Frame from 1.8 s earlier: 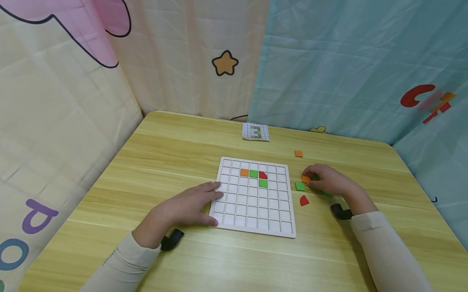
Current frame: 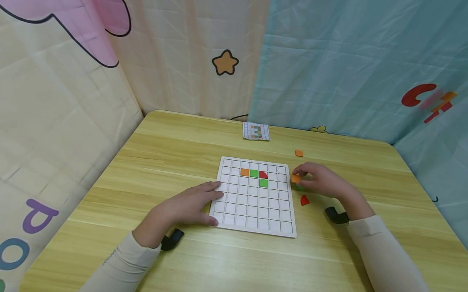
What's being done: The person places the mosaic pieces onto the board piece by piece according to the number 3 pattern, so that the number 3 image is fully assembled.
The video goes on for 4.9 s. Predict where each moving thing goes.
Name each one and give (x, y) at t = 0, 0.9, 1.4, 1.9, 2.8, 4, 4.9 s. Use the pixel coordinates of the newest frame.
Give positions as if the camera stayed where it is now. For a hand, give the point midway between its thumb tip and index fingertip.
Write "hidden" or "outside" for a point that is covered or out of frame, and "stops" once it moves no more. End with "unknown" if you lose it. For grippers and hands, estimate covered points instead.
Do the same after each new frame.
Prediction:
orange square tile: (295, 178) (284, 183) (276, 184) (270, 187) (264, 191) stops
right hand: (295, 181) (282, 185) (275, 186) (267, 189) (261, 193) stops

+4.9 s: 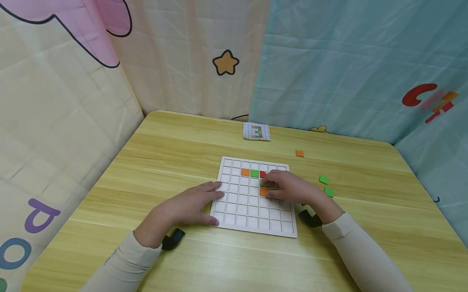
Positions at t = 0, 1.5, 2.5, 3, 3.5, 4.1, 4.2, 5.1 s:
green square tile: hidden (300, 185) (299, 186) (300, 186) (300, 186) (300, 185) (299, 184) (289, 184)
right hand: (263, 193) (298, 186) (298, 187) (298, 188) (298, 187) (298, 187) (297, 186) (286, 185)

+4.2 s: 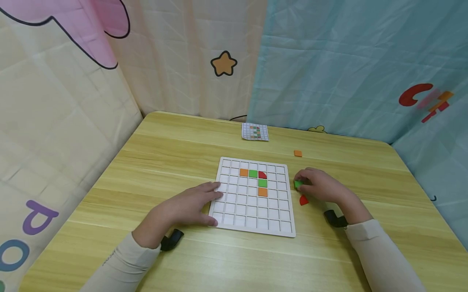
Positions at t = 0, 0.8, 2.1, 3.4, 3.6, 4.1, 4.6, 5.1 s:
green square tile: (298, 184) (287, 184) (270, 186) (252, 190) stops
right hand: (296, 186) (285, 185) (266, 189) (249, 193) stops

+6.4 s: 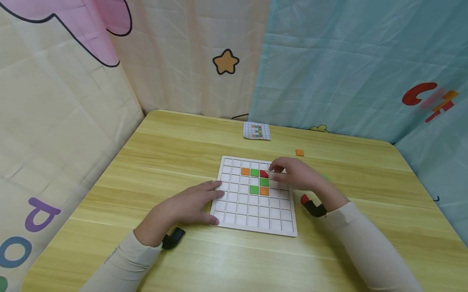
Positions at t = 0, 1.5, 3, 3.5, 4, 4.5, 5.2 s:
green square tile: (325, 178) (325, 178) (323, 178) (323, 178) (323, 178) (322, 176) (317, 173)
right hand: (270, 176) (324, 175) (321, 180) (322, 179) (321, 179) (320, 178) (315, 174)

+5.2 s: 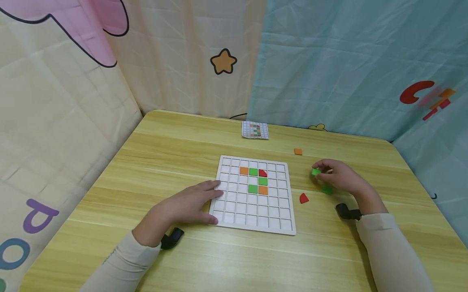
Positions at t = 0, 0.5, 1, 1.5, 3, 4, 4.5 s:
green square tile: (315, 172) (305, 173) (294, 177) (282, 184) (263, 197) stops
right hand: (313, 173) (303, 175) (291, 179) (279, 184) (258, 200) stops

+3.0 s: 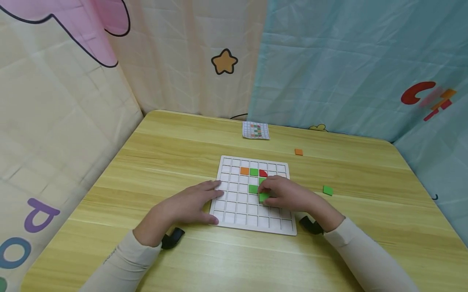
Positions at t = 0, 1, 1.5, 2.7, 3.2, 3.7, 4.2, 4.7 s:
right hand: (259, 200) (259, 201) (260, 202) (272, 188) (282, 184) (299, 185) (316, 189) (325, 192)

